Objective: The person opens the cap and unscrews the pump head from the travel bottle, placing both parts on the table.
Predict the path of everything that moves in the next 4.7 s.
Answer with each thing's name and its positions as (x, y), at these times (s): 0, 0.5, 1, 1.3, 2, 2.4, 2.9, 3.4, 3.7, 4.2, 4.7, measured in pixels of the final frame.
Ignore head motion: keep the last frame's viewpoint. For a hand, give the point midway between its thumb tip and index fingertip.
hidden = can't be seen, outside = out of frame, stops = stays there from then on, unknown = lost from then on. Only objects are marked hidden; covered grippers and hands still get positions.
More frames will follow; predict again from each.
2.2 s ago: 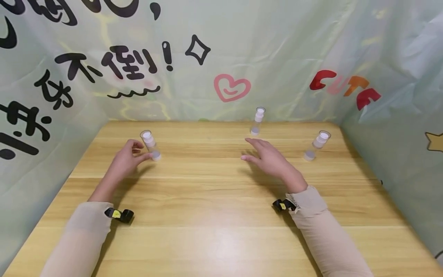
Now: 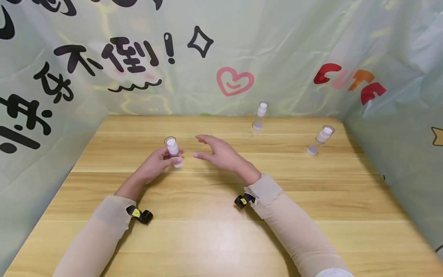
clear travel bottle body: (176, 160) (189, 164) (195, 167) (197, 168) (205, 171) (212, 172) stops
clear plastic cap: (171, 143) (186, 148) (192, 150) (195, 151) (204, 154) (212, 155) stops
white pump head: (172, 146) (186, 151) (192, 153) (195, 154) (204, 156) (212, 156) stops
left hand: (185, 156) (198, 163) (202, 163) (205, 164) (214, 169) (221, 170) stops
right hand: (198, 145) (189, 145) (184, 150) (188, 152) (197, 157) (205, 155) (208, 154) (210, 155) (210, 155) (209, 158) (210, 154)

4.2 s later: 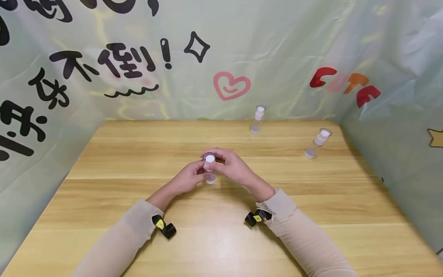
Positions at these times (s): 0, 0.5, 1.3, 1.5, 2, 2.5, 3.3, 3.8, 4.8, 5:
clear plastic cap: (210, 158) (209, 158) (219, 147) (224, 147) (234, 148) (237, 155) (239, 165) (240, 172) hidden hidden
right hand: (207, 162) (208, 157) (216, 148) (221, 149) (231, 149) (234, 156) (238, 167) (239, 174) (228, 159) (222, 157)

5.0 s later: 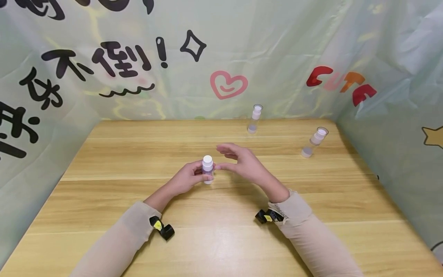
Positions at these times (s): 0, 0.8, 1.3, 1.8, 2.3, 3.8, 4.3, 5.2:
right hand: (219, 157) (207, 162) (205, 164) (205, 165) (206, 165) (206, 165) (211, 163) (206, 164)

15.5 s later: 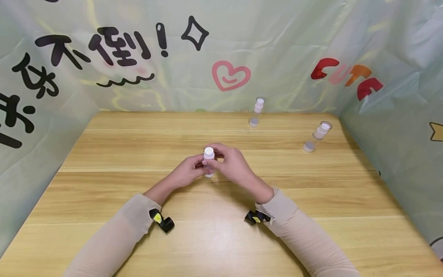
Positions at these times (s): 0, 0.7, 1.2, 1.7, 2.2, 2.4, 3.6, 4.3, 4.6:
white pump head: (209, 153) (210, 153) (210, 153) (209, 153) (209, 153) (209, 153) (211, 152) (213, 147) (214, 146)
right hand: (208, 157) (210, 157) (210, 156) (208, 154) (208, 157) (208, 156) (210, 155) (211, 151) (213, 149)

